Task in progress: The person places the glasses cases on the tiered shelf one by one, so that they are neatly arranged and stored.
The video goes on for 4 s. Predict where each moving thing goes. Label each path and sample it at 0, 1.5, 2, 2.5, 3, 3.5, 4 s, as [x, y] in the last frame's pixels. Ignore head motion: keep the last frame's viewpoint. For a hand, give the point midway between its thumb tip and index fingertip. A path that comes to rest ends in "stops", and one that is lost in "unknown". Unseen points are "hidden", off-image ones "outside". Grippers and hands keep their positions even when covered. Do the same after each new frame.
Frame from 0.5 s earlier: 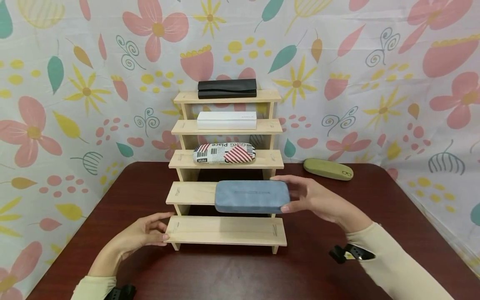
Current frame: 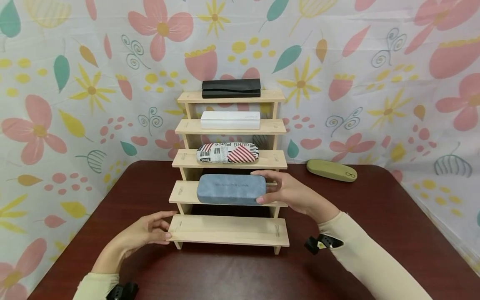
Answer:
right hand: [262, 186] [255, 185] [258, 185] [263, 183] [318, 169] [357, 158] [366, 161]

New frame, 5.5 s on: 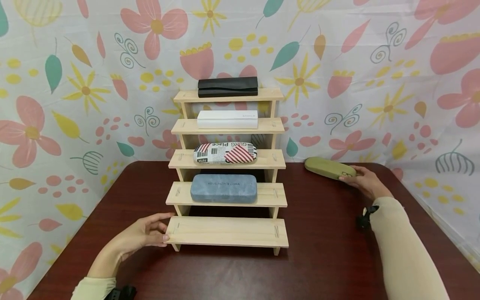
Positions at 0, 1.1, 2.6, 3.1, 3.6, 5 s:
olive green glasses case: hidden [335, 169] [322, 185] [307, 201] [282, 215] [220, 226]

